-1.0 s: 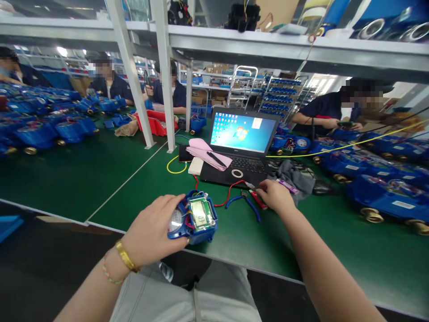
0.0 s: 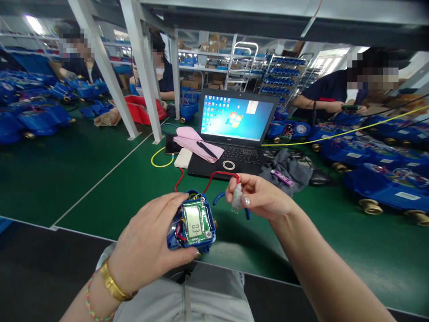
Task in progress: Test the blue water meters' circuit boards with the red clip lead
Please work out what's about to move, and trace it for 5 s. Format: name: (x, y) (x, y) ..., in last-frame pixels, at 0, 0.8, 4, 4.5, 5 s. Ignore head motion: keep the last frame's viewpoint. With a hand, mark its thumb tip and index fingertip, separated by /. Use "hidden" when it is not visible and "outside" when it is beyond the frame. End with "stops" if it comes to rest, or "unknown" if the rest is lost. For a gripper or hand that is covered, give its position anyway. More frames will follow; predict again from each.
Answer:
blue water meter with exposed circuit board: (193, 224) (192, 225) hidden hidden (189, 215)
red clip lead: (232, 176) (191, 202) hidden hidden (206, 187)
right hand: (245, 205)/(233, 191) (200, 231)/(198, 233) unknown

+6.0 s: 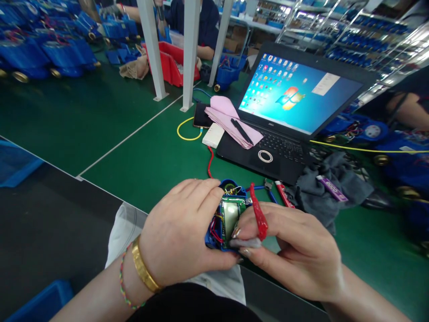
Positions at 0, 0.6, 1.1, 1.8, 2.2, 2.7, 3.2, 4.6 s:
red clip lead: (258, 212) (257, 214) (250, 214) (255, 204) (254, 207) (252, 209) (251, 214) (249, 214)
right hand: (242, 242)/(238, 243) (240, 247)/(235, 245) (240, 241)/(234, 244) (238, 232)/(237, 233) (238, 235)/(239, 237) (238, 238)/(238, 240) (239, 241)/(236, 242) (238, 241)/(234, 242)

